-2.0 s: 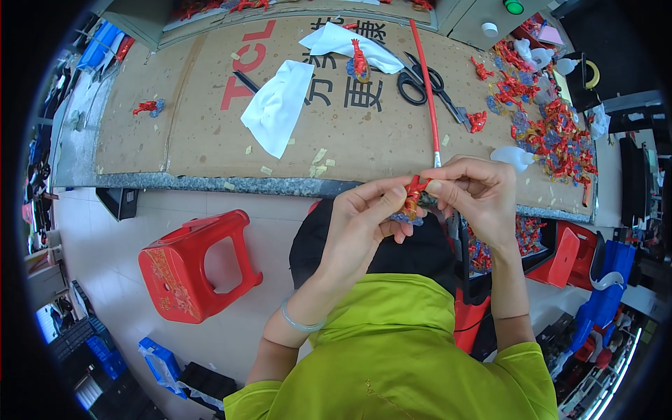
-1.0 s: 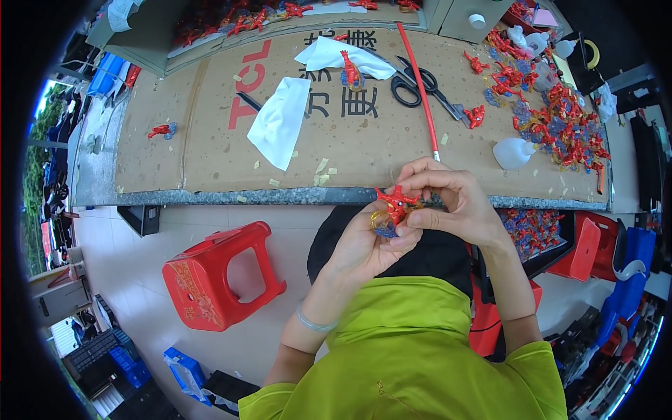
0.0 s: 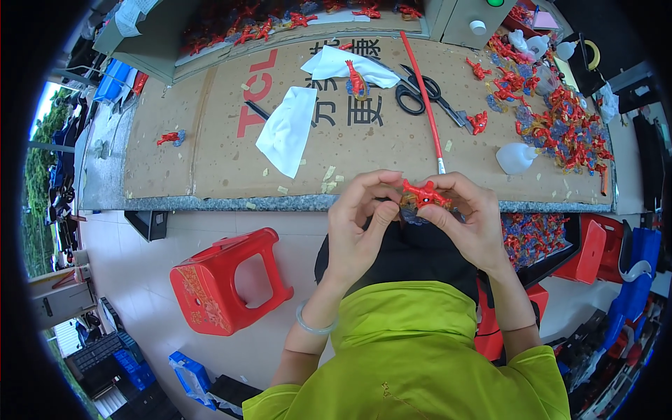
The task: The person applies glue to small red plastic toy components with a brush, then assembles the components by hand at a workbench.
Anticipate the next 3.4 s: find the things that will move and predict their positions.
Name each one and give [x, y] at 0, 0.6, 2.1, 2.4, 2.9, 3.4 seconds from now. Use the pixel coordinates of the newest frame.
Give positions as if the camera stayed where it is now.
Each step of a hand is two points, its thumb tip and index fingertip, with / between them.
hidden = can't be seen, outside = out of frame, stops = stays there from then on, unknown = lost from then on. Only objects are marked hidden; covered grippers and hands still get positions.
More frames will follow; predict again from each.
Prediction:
red toy figurine with blue base: [421, 198] [420, 217] [426, 200] [412, 202] [413, 211] [409, 205]
left hand: [398, 203]/[396, 179] [396, 200]/[401, 189] [415, 221]/[391, 169] [414, 215]/[393, 174] [414, 226]/[394, 182] [405, 217]/[399, 186]
right hand: [423, 209]/[424, 185] [427, 217]/[417, 211] [432, 200]/[428, 189] [423, 208]/[418, 200] [426, 199]/[420, 205] [444, 177]/[442, 184]

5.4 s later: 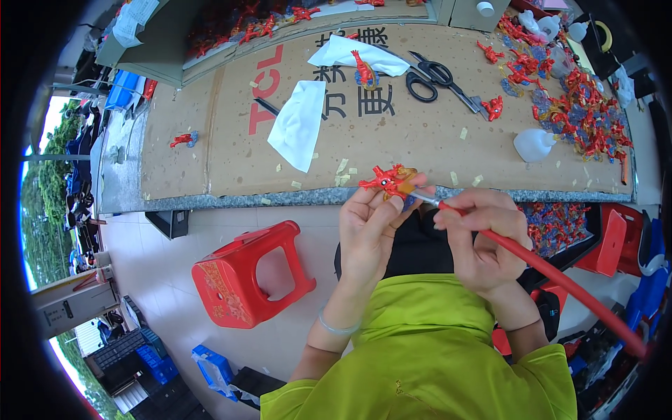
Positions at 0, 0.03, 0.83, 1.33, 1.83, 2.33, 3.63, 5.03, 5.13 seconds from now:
red toy figurine with blue base: [392, 184] [391, 183] [397, 186] [400, 185] [392, 191] [427, 196] [427, 188] [414, 185] [411, 185]
long red-handled brush: [523, 253] [524, 254] [536, 246] [530, 262] [624, 257] [587, 41] [555, 257] [546, 256] [546, 250]
left hand: [396, 199]/[403, 169] [396, 200]/[405, 171] [397, 201]/[409, 178] [404, 204]/[406, 179] [394, 206]/[401, 182] [425, 207]/[439, 190] [430, 206]/[438, 184] [404, 204]/[427, 177] [409, 202]/[425, 175]
right hand: [445, 210]/[463, 211] [444, 214]/[463, 215] [450, 214]/[473, 212] [444, 219]/[463, 225] [597, 230]/[616, 225] [577, 46]/[581, 48] [496, 231]/[500, 226] [501, 236]/[511, 228] [483, 232]/[494, 222]

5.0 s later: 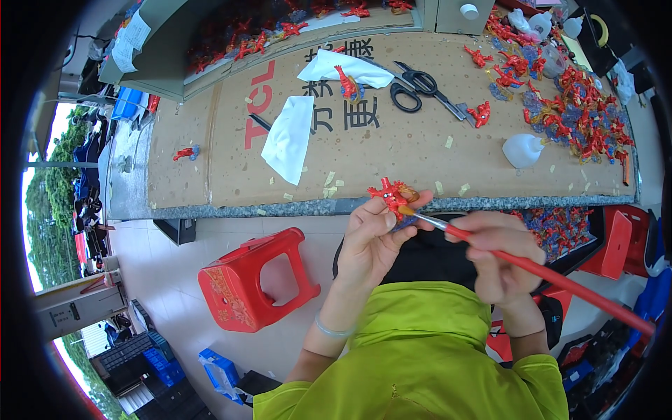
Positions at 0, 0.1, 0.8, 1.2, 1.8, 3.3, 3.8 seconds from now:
red toy figurine with blue base: [395, 197] [393, 197] [393, 196] [395, 199] [420, 215] [427, 237] [423, 224]
long red-handled brush: [531, 267] [532, 260] [548, 190] [466, 120] [452, 101] stops
left hand: [384, 216]/[409, 189] [389, 213]/[408, 186] [401, 212]/[400, 185] [390, 209]/[386, 180] [409, 227]/[398, 192] [436, 240]/[425, 229] [429, 226]/[421, 216]
right hand: [477, 248]/[486, 240] [460, 243]/[469, 234] [487, 188]/[493, 161] [460, 143]/[467, 117] [445, 207]/[443, 197] [459, 222]/[456, 219] [457, 215]/[452, 217]

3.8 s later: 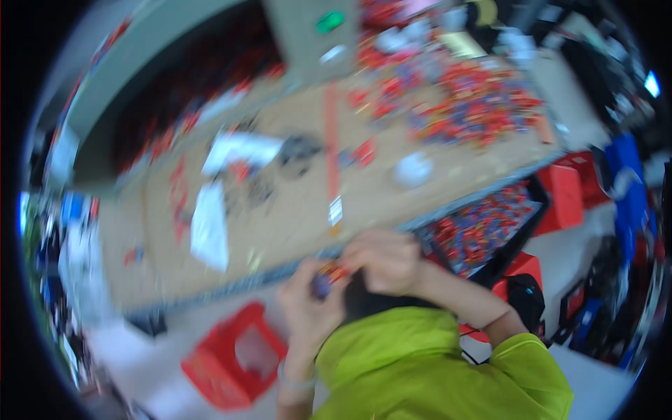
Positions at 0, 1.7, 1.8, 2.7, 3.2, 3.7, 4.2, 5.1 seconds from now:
red toy figurine with blue base: [330, 277] [298, 247] stops
left hand: [338, 275]/[327, 271] [309, 249]/[304, 241] stops

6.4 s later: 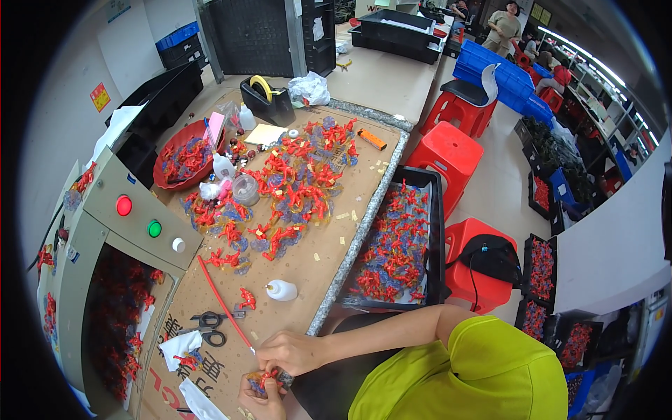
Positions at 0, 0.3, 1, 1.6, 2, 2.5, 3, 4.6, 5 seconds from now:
red toy figurine with blue base: [265, 379] [265, 379] [264, 379] [264, 379] [265, 376] [277, 377] [284, 384] [356, 342] [398, 199]
left hand: [271, 375]/[267, 372] [269, 374]/[264, 371] [268, 374]/[265, 377] [270, 375]/[265, 370] [271, 373]/[266, 369] [286, 378]/[277, 376] [293, 381]/[281, 377] [347, 370]/[302, 359] outside
right hand: [271, 367]/[273, 363] [270, 368]/[272, 363] [270, 368]/[272, 363] [270, 367]/[272, 363] [271, 364]/[272, 361] [279, 355]/[264, 360] [293, 372]/[270, 357] [364, 329]/[350, 306] [394, 204]/[400, 193]

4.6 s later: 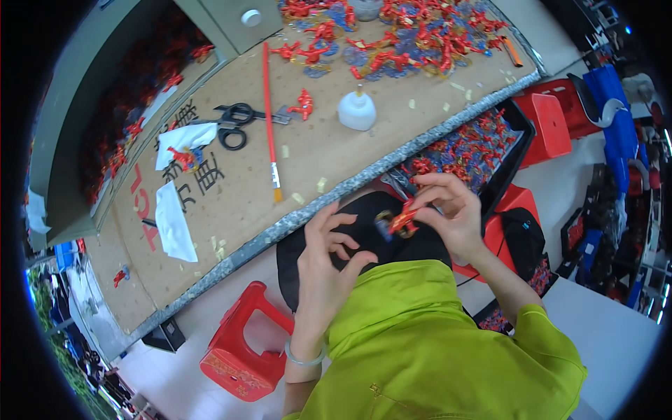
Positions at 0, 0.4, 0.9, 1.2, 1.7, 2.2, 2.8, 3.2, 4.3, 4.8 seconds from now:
red toy figurine with blue base: [399, 222] [494, 122] hidden hidden hidden hidden hidden hidden hidden hidden
left hand: [371, 248]/[332, 206] outside/[91, 335] outside/[261, 307] outside outside outside outside outside [157, 356]/[138, 266] [303, 329]/[290, 285]
right hand: [415, 213]/[419, 178] [489, 123]/[498, 120] [466, 92]/[475, 90] [485, 112]/[493, 112] [501, 138]/[509, 134] [506, 135]/[514, 129] [505, 135]/[514, 130] [503, 135]/[512, 130] [511, 140]/[518, 131] [530, 140]/[537, 128]

